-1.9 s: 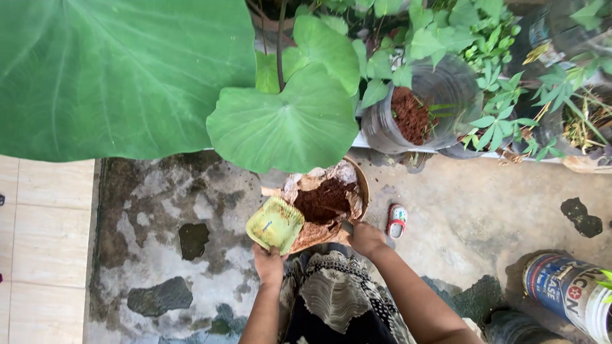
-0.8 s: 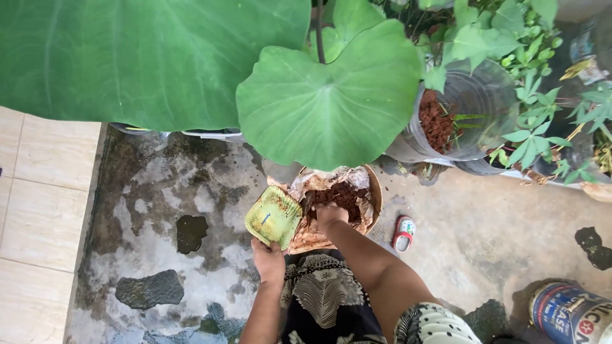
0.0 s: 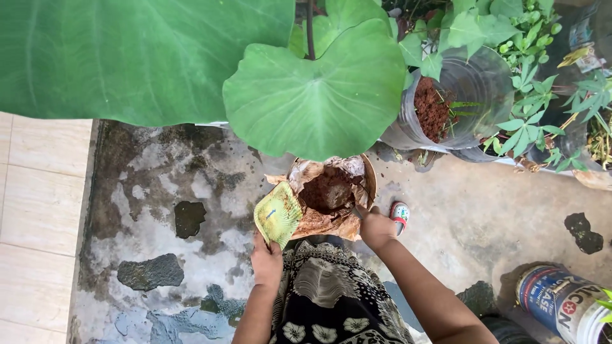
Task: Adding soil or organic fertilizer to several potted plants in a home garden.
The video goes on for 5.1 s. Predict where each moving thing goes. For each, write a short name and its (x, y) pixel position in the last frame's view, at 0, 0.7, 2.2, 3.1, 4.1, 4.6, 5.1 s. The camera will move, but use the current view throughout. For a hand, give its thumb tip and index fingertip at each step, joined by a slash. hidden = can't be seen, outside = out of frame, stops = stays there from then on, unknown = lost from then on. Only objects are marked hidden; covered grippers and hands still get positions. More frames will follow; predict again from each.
light green plastic tray: (278, 215) (277, 220) (419, 165) (507, 137) (496, 133) (493, 131) (477, 122)
garden trowel with gray handle: (344, 199) (375, 220) (534, 178) (535, 147) (528, 153) (529, 156) (515, 169)
left hand: (271, 240)/(256, 223) (264, 246)/(256, 228) (400, 185)/(397, 172) (474, 178)/(481, 140) (477, 161)/(472, 128) (476, 158)/(469, 124) (462, 161)/(454, 124)
right hand: (365, 223)/(358, 205) (391, 257)/(391, 235) (550, 229)/(560, 207) (557, 191)/(555, 169) (538, 202)/(538, 185) (539, 206)/(537, 188) (543, 211)/(539, 191)

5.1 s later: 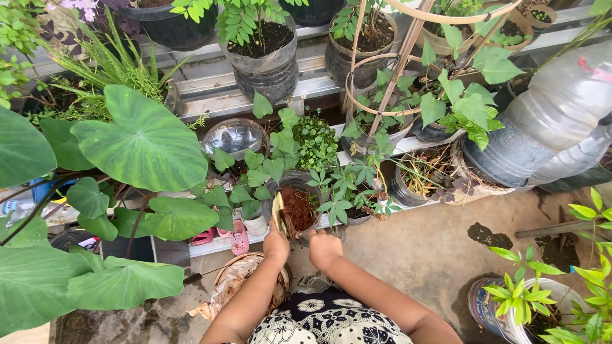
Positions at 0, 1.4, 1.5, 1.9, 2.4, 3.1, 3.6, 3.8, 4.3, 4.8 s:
light green plastic tray: (279, 212) (273, 219) (273, 221) (273, 224) (263, 227) (255, 228) (268, 224) (268, 223) (259, 232) (252, 250)
garden trowel with gray handle: (296, 232) (305, 211) (304, 212) (306, 215) (312, 216) (282, 233) (304, 217) (310, 213) (305, 217) (308, 230)
left hand: (279, 237)/(270, 218) (263, 244)/(259, 231) (263, 246)/(261, 233) (259, 250)/(256, 236) (253, 252)/(249, 240) (260, 249)/(258, 239) (256, 247)/(253, 235) (255, 246)/(251, 235) (251, 253)/(249, 242) (240, 274)/(243, 266)
right hand: (320, 248)/(317, 238) (313, 226)/(313, 232) (312, 225)/(313, 232) (314, 227)/(310, 235) (323, 223)/(316, 227) (300, 240)/(288, 248) (311, 233)/(310, 232) (316, 235)/(314, 234) (322, 247)/(324, 229) (317, 262)/(325, 245)

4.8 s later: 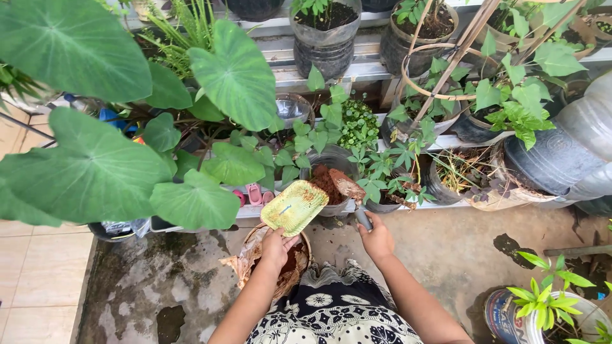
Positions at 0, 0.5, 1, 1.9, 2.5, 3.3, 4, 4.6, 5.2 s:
light green plastic tray: (294, 207) (259, 249) (241, 279) (241, 273) (257, 252) (269, 233) (267, 234) (265, 234) (267, 230)
garden trowel with gray handle: (353, 195) (314, 242) (312, 277) (296, 258) (288, 243) (283, 250) (285, 249) (287, 248) (273, 254)
left hand: (281, 227)/(283, 221) (245, 267)/(247, 260) (229, 299)/(233, 292) (231, 286)/(229, 282) (249, 267)/(245, 261) (260, 245)/(261, 242) (270, 224)/(270, 231) (256, 232)/(258, 230) (269, 219)/(264, 220)
right hand: (358, 225)/(366, 212) (321, 272)/(330, 258) (314, 306)/(322, 295) (296, 276)/(303, 267) (289, 250)/(291, 242) (290, 268)/(291, 257) (290, 248)/(288, 247) (292, 260)/(291, 254) (277, 272)/(278, 259)

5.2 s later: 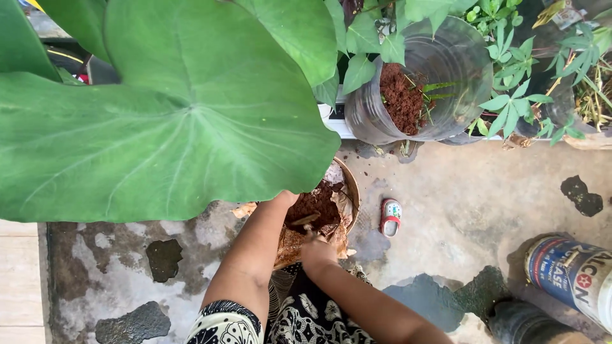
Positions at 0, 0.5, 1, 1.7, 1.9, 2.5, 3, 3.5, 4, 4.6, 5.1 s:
light green plastic tray: (301, 190) (304, 184) (297, 198) (289, 197) (287, 192) (275, 225) (267, 273) (283, 323) (404, 294) (444, 104) (449, 78)
garden trowel with gray handle: (307, 224) (326, 234) (324, 237) (328, 197) (325, 206) (322, 232) (341, 302) outside outside (599, 113) (542, 97)
left hand: (306, 175)/(294, 172) (294, 184)/(292, 180) (285, 200)/(284, 202) (278, 206)/(275, 186) (281, 206)/(274, 191) (266, 247)/(255, 229) (244, 310)/(234, 279) outside/(244, 324) (356, 339)/(353, 275) (453, 125)/(429, 108) (447, 107)/(426, 85)
right hand: (315, 252)/(314, 231) (348, 256)/(339, 242) (333, 263)/(331, 243) (331, 209)/(340, 202) (323, 218)/(326, 214) (321, 262)/(322, 253) outside/(358, 336) outside outside outside/(587, 153) (551, 147)/(533, 143)

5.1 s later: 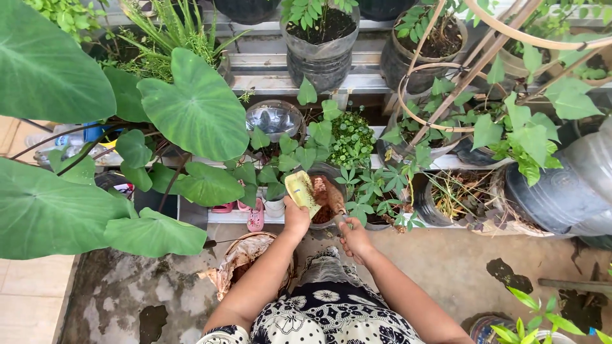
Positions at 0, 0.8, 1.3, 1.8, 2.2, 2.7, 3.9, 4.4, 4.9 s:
light green plastic tray: (302, 193) (317, 198) (319, 195) (321, 193) (305, 191) (302, 191) (317, 192) (317, 196) (300, 189)
garden trowel with gray handle: (336, 202) (330, 198) (330, 199) (331, 200) (321, 204) (343, 198) (329, 203) (331, 206) (326, 223)
left hand: (303, 205)/(293, 196) (321, 212)/(316, 200) (312, 196)/(322, 195) (322, 200)/(323, 199) (299, 191)/(314, 188) (294, 210)/(289, 198) (311, 218)/(311, 199) (312, 213)/(310, 199) (301, 199)/(304, 196)
right hand: (338, 223)/(339, 221) (325, 212)/(329, 212) (327, 216)/(329, 216) (327, 217)/(330, 217) (324, 224)/(326, 222) (360, 226)/(364, 208) (349, 228)/(348, 209) (352, 234)/(350, 216) (341, 237)/(338, 218)

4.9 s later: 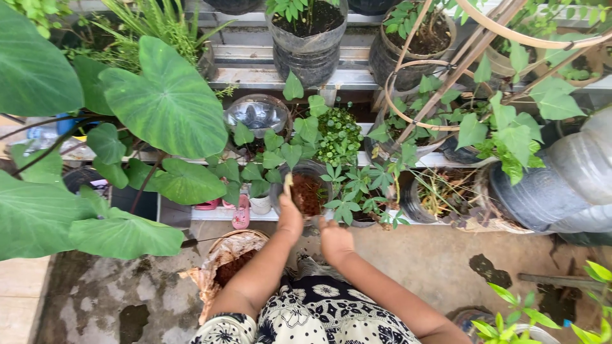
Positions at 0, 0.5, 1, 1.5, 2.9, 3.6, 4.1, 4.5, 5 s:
light green plastic tray: (288, 185) (283, 201) (292, 203) (284, 198) (275, 213) (273, 207) (263, 214) (265, 216) (270, 218)
garden trowel with gray handle: (314, 221) (344, 201) (333, 198) (326, 201) (317, 197) (302, 184) (304, 172) (302, 185) (298, 188)
left hand: (289, 196)/(292, 193) (268, 209)/(270, 197) (272, 214)/(279, 209) (265, 211)/(272, 207) (268, 225)/(244, 209) (261, 221)/(242, 207) (251, 231)/(231, 219) (255, 230)/(235, 219) (261, 233)/(241, 221)
right hand: (329, 235)/(326, 215) (356, 233)/(354, 225) (343, 228)/(340, 225) (334, 223)/(334, 219) (315, 208)/(317, 214) (314, 194)/(309, 190) (316, 183)/(314, 173) (321, 192)/(311, 191) (307, 193)/(309, 195)

